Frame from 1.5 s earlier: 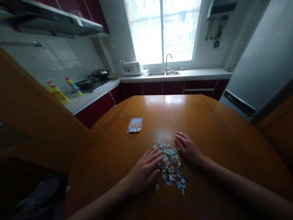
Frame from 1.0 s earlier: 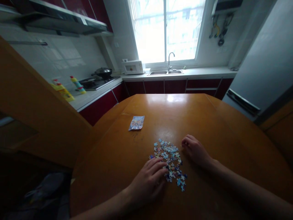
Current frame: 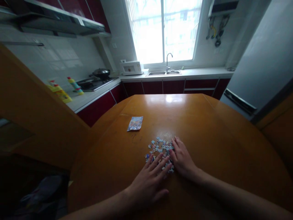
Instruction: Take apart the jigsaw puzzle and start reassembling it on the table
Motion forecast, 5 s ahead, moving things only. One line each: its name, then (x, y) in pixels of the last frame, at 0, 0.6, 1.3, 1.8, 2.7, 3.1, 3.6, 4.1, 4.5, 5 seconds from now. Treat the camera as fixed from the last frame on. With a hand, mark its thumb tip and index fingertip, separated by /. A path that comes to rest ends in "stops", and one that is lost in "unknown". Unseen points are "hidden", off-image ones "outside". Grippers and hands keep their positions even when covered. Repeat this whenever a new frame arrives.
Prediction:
pile of jigsaw pieces: (161, 152) (136, 143) (136, 148) (130, 146) (132, 148) (134, 149) (133, 150) (127, 149) stops
left hand: (168, 189)/(173, 163) (138, 155)/(133, 135) (161, 194)/(167, 165) (133, 169)/(133, 148) (130, 130)/(130, 131) (135, 134)/(137, 132) (135, 137)/(137, 133) (137, 129)/(139, 127) (144, 134)/(145, 125) (175, 144)/(173, 134)
right hand: (171, 149)/(171, 139) (135, 144)/(140, 135) (139, 137)/(144, 130) (131, 136)/(136, 130) (149, 137)/(147, 132) (151, 136)/(147, 133) (135, 156)/(138, 144) (140, 148)/(142, 138) (152, 140)/(150, 132) (181, 142)/(181, 132)

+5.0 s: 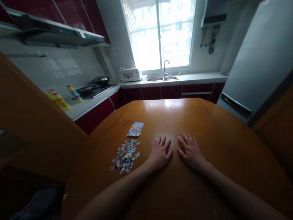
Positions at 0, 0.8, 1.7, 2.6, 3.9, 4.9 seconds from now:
pile of jigsaw pieces: (126, 156) (126, 156) (130, 157) (160, 164) (169, 162) (169, 163)
puzzle reference picture sheet: (136, 130) (136, 130) (136, 130) (136, 130) (136, 130) (184, 133)
left hand: (173, 151)/(172, 140) (173, 152)/(172, 141) (130, 147)/(132, 140) (152, 144)/(154, 142) (169, 178)/(167, 154) (184, 136)/(186, 133)
right hand: (180, 148)/(180, 138) (178, 150)/(178, 139) (178, 150)/(179, 140) (181, 147)/(179, 140) (171, 157)/(166, 147) (186, 139)/(183, 133)

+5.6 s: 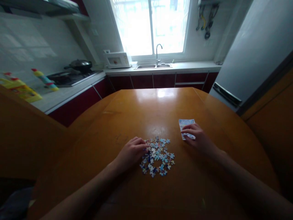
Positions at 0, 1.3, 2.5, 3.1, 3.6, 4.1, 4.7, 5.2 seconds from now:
puzzle reference picture sheet: (188, 128) (195, 130) stops
whitish jigsaw piece: hidden hidden hidden hidden hidden (159, 149) (174, 132) (174, 133)
left hand: (148, 151)/(150, 150) (142, 142)/(145, 141) (149, 133)/(150, 132) (154, 158)/(153, 153) (154, 157)/(154, 153) (158, 154)/(159, 150) (150, 133)/(152, 134) (158, 161)/(157, 158)
right hand: (185, 137)/(180, 136) (180, 154)/(180, 158) (176, 134)/(171, 134) (173, 136)/(168, 136) (173, 136)/(169, 136) (159, 151)/(159, 151) (174, 132)/(173, 131) (177, 131)/(175, 132)

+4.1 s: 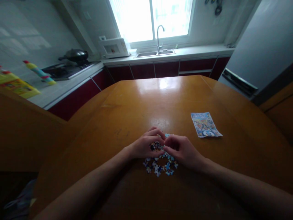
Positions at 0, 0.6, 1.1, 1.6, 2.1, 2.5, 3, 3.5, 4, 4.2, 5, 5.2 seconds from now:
whitish jigsaw piece: (164, 145) (180, 126) stops
light blue jigsaw piece: hidden hidden hidden hidden (165, 124) (178, 122) (177, 123) (178, 121) stops
left hand: (164, 152)/(164, 147) (154, 128)/(156, 129) (164, 159)/(162, 156) (161, 159)/(162, 155) (167, 126)/(165, 125) (179, 121)/(179, 121) (179, 120)/(179, 121) (178, 121)/(180, 120) (178, 121)/(179, 121) (177, 119)/(178, 118) (178, 121)/(178, 120) (177, 121)/(178, 121)
right hand: (165, 149)/(165, 149) (180, 126)/(179, 125) (184, 125)/(181, 126) (188, 122)/(185, 122) (187, 123)/(185, 123) (182, 130)/(181, 133) (183, 131)/(180, 133) (184, 132)/(181, 134) (187, 129)/(183, 130) (187, 130)/(182, 131) stops

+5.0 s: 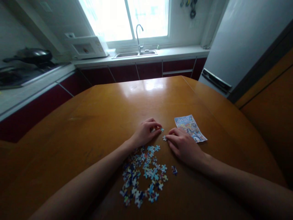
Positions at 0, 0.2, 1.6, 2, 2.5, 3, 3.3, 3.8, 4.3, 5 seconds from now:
left hand: (161, 131)/(162, 129) (161, 130)/(161, 129) (161, 130)/(160, 129) (159, 130)/(162, 129) (160, 128)/(161, 129) (161, 131)/(162, 131) (162, 131)/(163, 131) (163, 130)/(164, 129) (161, 125)/(163, 126) (151, 121)/(154, 120)
right hand: (169, 141)/(165, 141) (169, 141)/(165, 141) (169, 141)/(166, 141) (169, 141)/(166, 141) (169, 141)/(166, 140) (170, 139)/(166, 140) (168, 140)/(167, 142) (171, 139)/(170, 141) (172, 137)/(170, 141) (174, 138)/(170, 137)

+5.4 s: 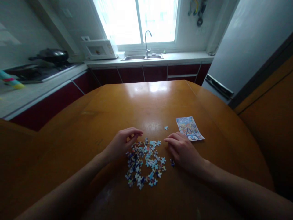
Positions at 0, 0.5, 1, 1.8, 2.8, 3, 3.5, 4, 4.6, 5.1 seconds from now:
left hand: (139, 135)/(143, 135) (127, 154)/(134, 153) (130, 157)/(138, 150) (127, 153)/(132, 153) (132, 160)/(134, 159) (129, 156)/(128, 161) (129, 159)/(135, 158) (130, 185)/(138, 180) (132, 189)/(143, 176) (129, 178)/(133, 177)
right hand: (170, 145)/(163, 144) (160, 159)/(154, 149) (155, 168)/(150, 151) (159, 159)/(154, 149) (158, 166)/(151, 154) (159, 161)/(155, 155) (161, 157)/(157, 152) (164, 154)/(159, 152) (161, 161)/(156, 158) (153, 197)/(142, 177)

